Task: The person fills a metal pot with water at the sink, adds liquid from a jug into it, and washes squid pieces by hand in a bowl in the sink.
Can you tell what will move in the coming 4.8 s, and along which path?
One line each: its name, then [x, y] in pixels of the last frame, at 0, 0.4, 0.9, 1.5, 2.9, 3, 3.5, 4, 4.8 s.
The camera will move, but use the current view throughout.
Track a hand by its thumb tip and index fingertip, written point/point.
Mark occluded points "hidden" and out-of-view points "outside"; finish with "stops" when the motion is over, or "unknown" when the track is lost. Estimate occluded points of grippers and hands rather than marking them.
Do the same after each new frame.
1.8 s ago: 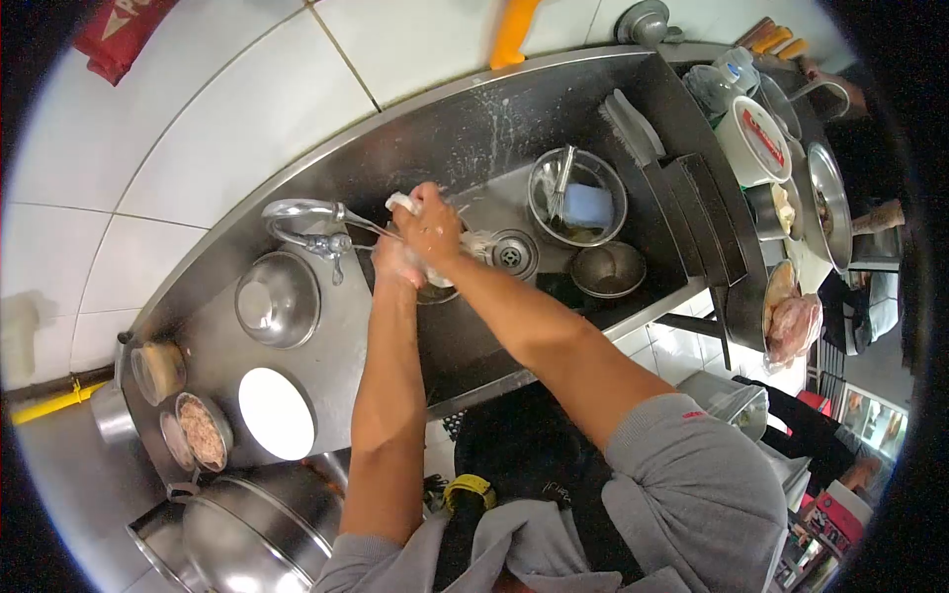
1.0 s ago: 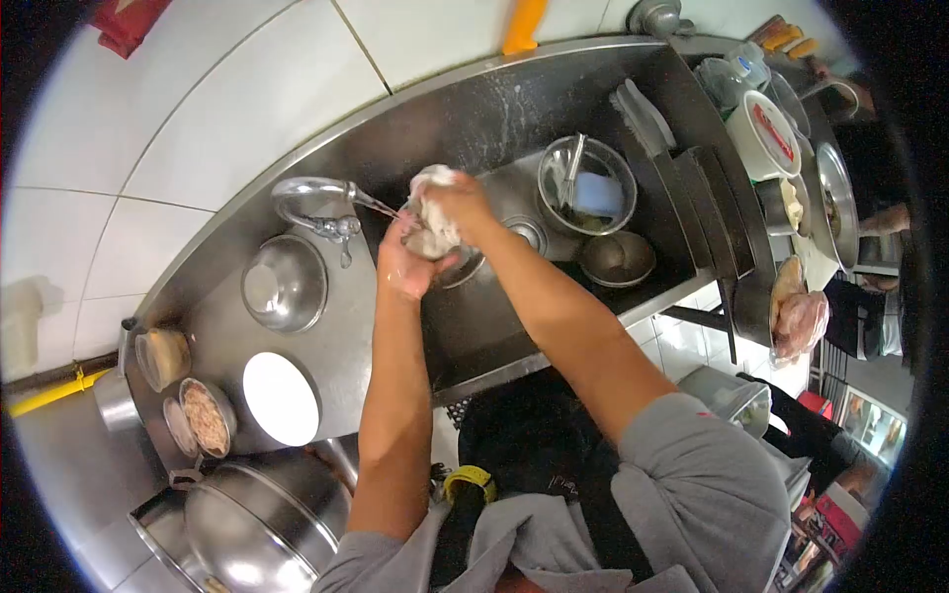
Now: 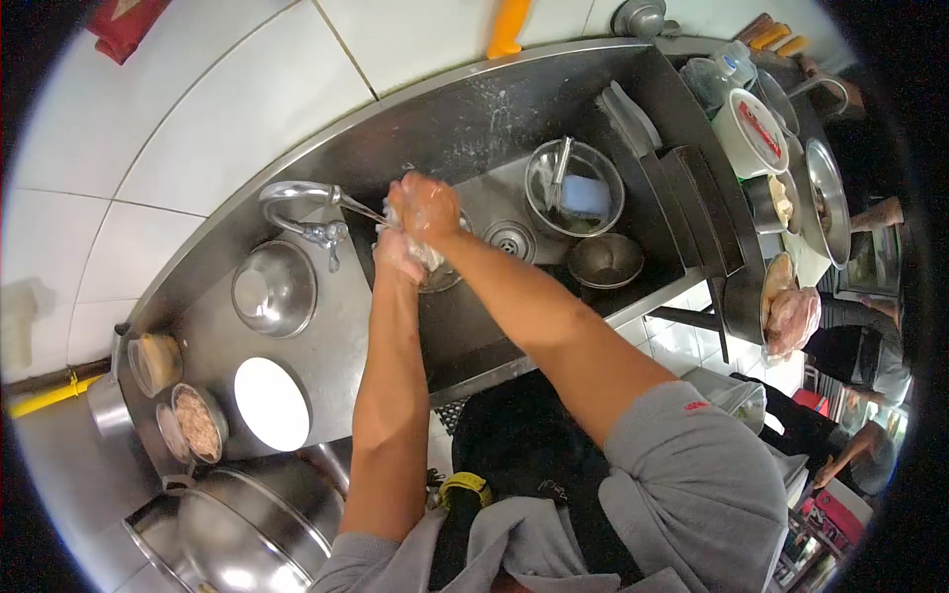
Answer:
white cloth with pink markings: [414, 240] [413, 235] [407, 242] [401, 251] [392, 253] [394, 252] [403, 233] [425, 252] [428, 244]
left hand: [398, 204]/[417, 195] [381, 222]/[402, 213] [386, 207]/[399, 206] [382, 223]/[397, 211] [392, 222]/[411, 218] [408, 222]/[422, 222] [380, 229]/[401, 224] [413, 244]/[420, 228] [405, 196]/[416, 203]
right hand: [394, 196]/[406, 193] [369, 253]/[375, 242] [393, 209]/[398, 209] [388, 235]/[389, 225] [374, 265]/[372, 250] [366, 270]/[368, 260] [378, 192]/[391, 183] [388, 202]/[397, 194] [386, 202]/[399, 209]

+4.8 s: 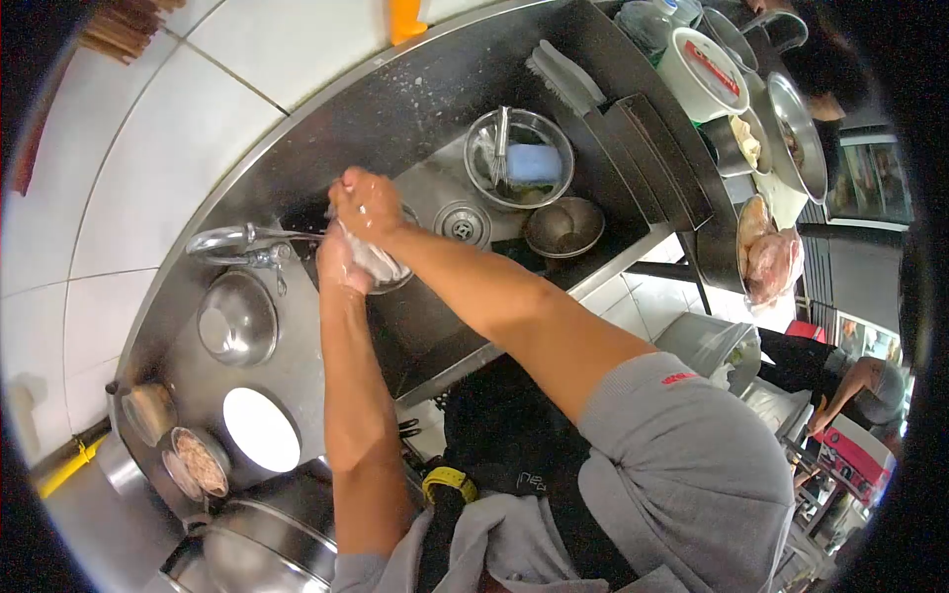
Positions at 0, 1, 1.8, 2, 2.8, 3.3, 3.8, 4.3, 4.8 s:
white cloth with pink markings: [368, 249] [364, 225] [368, 219] [365, 236] [650, 129] [627, 134] [634, 144] stops
white cloth: hidden hidden hidden hidden [386, 232] [385, 230] [380, 238] [365, 234] [379, 248]
left hand: [337, 205]/[350, 209] [336, 209]/[359, 199] [344, 220]/[349, 228] [331, 226]/[344, 219] [395, 251]/[375, 230] [392, 229]/[374, 215] [375, 239]/[372, 242] [366, 228]/[365, 227] [374, 233]/[383, 229]
right hand: [319, 216]/[335, 219] [361, 172]/[355, 195] [348, 192]/[357, 209] [348, 227]/[351, 231] [634, 131]/[642, 104] [622, 158]/[626, 135] [468, 213]/[466, 193] [381, 213]/[374, 231] [375, 230]/[388, 226]

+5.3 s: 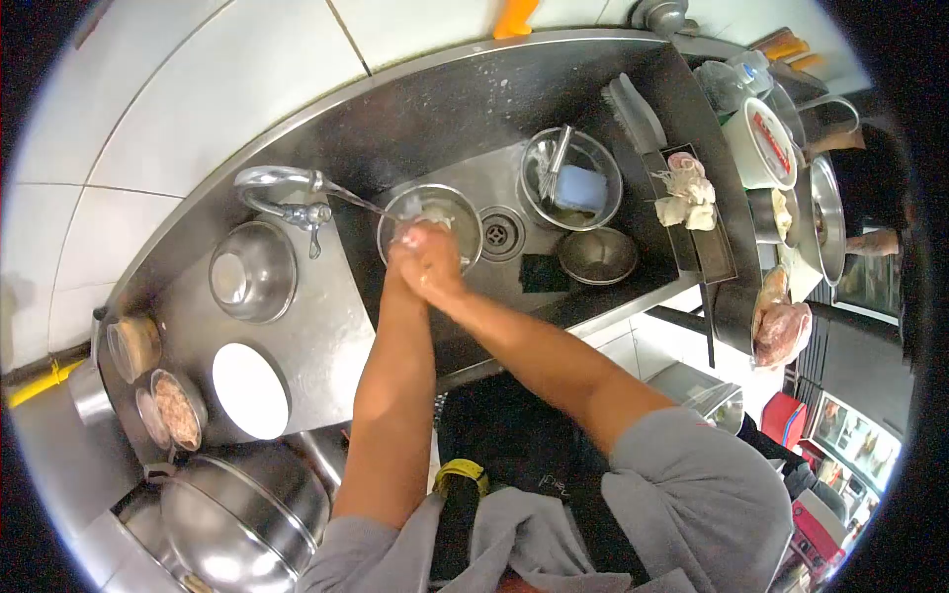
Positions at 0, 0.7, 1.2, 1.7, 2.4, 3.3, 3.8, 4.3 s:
white cloth: [424, 227] [416, 221] [406, 227] [378, 245] [506, 210] [481, 243] [430, 218] [412, 212]
small metal pot: [430, 234] [430, 234] [430, 234] [430, 234] [436, 226] [451, 238] [402, 213] [409, 212]
left hand: [419, 218]/[434, 216] [419, 212]/[427, 209] [426, 206]/[450, 195] [401, 213]/[430, 197] [452, 263]/[450, 258] [423, 219]/[426, 220] [429, 269]/[423, 261] [428, 259]/[425, 248]
right hand: [399, 239]/[409, 235] [415, 210]/[425, 213] [426, 188]/[435, 198] [414, 264]/[413, 239] [495, 163]/[498, 179] [517, 201]/[519, 211] [447, 191]/[445, 186] [693, 205]/[706, 179]

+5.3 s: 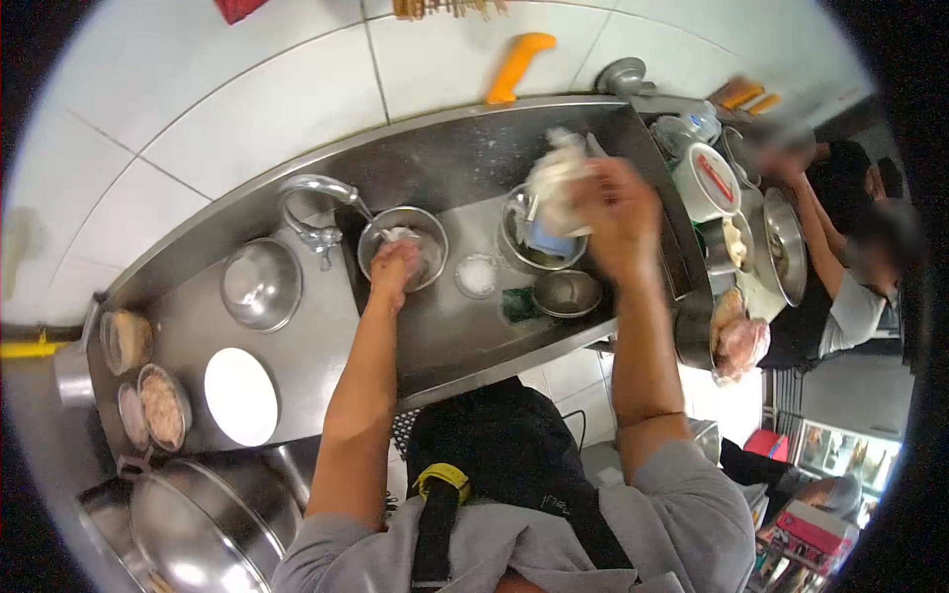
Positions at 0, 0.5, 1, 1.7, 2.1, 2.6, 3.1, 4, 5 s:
white cloth with pink markings: [560, 184] [383, 247] [389, 247] [397, 246] [390, 245] [379, 235] [396, 258] [392, 240] [389, 238]
left hand: [404, 244]/[410, 243] [374, 222]/[390, 217] [380, 216]/[390, 217] [392, 235]/[386, 215] [386, 235]/[384, 218] [379, 243]/[381, 232] [386, 212]/[400, 208] [366, 210]/[372, 206] [370, 224]/[390, 221]
right hand: [572, 184]/[577, 170] [379, 247]/[385, 234] [364, 229]/[372, 212] [383, 213]/[398, 209] [390, 213]/[395, 212] [390, 199]/[402, 210] [394, 186]/[404, 200] [409, 214]/[409, 223] [387, 234]/[387, 237]

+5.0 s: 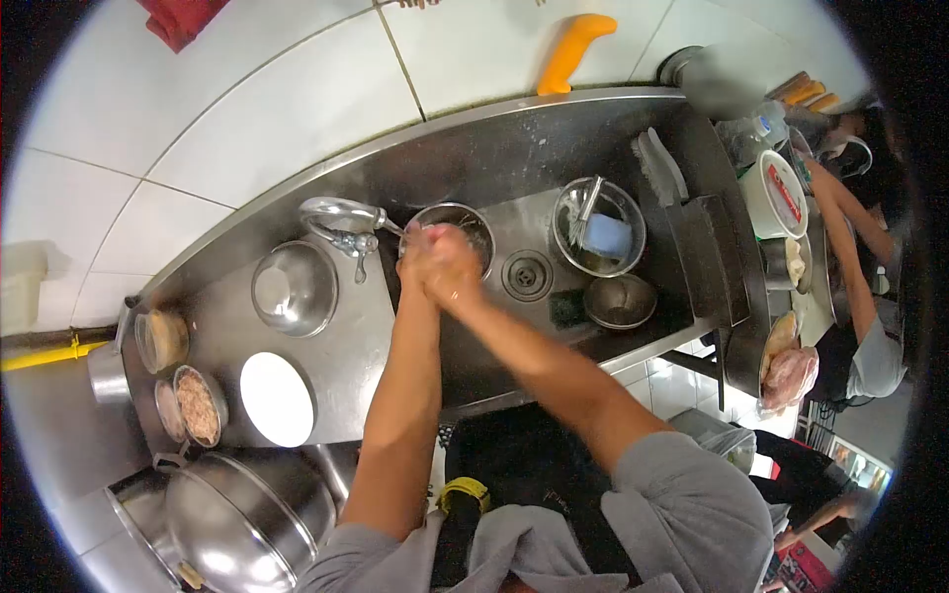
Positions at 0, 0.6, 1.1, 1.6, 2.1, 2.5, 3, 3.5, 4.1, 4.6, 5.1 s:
white cloth with pink markings: [430, 242] [458, 245] [445, 249] [441, 260] [444, 271] [436, 258] [439, 279] [446, 251] [439, 253] [434, 265] [430, 230]
left hand: [408, 227]/[430, 224] [444, 203]/[458, 205] [408, 244]/[422, 243] [417, 231]/[441, 223] [430, 242]/[446, 233] [418, 245]/[421, 234] [420, 233]/[442, 223] [412, 237]/[433, 234] [418, 229]/[439, 224] [425, 227]/[441, 224] [412, 237]/[440, 234]
right hand: [426, 243]/[427, 244] [464, 198]/[438, 208] [439, 201]/[436, 206] [412, 222]/[423, 210] [419, 225]/[432, 227] [436, 257]/[439, 246] [404, 230]/[410, 233] [428, 207]/[426, 211] [393, 242]/[406, 240] [434, 223]/[415, 226] [415, 228]/[425, 223]

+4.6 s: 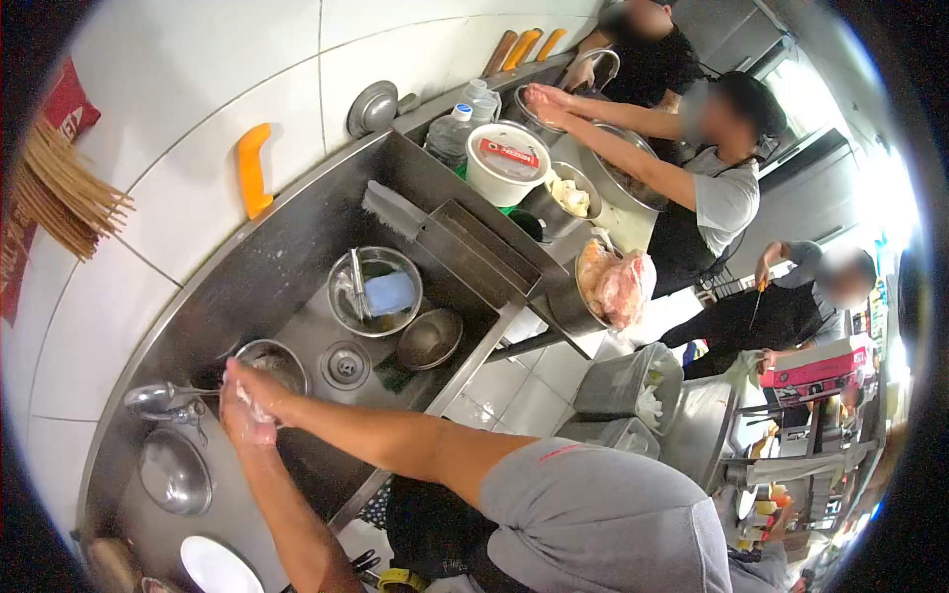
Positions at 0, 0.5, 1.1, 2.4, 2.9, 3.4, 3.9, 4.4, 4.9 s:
white cloth with pink markings: [251, 402] [233, 374] [250, 398] [252, 400] [228, 365] [232, 386] [244, 406] [235, 386] [250, 405]
left hand: [226, 375]/[237, 366] [223, 387]/[244, 373] [258, 403]/[251, 386] [229, 398]/[242, 385] [220, 382]/[233, 373] [198, 369]/[208, 350] [219, 388]/[234, 374] stops
right hand: [230, 368]/[223, 376] [221, 379]/[227, 371] [218, 394]/[231, 377] [217, 418]/[219, 419] [213, 371]/[221, 368] [233, 359]/[217, 383] [212, 423]/[216, 422] [218, 375]/[224, 365] [215, 376]/[227, 372]

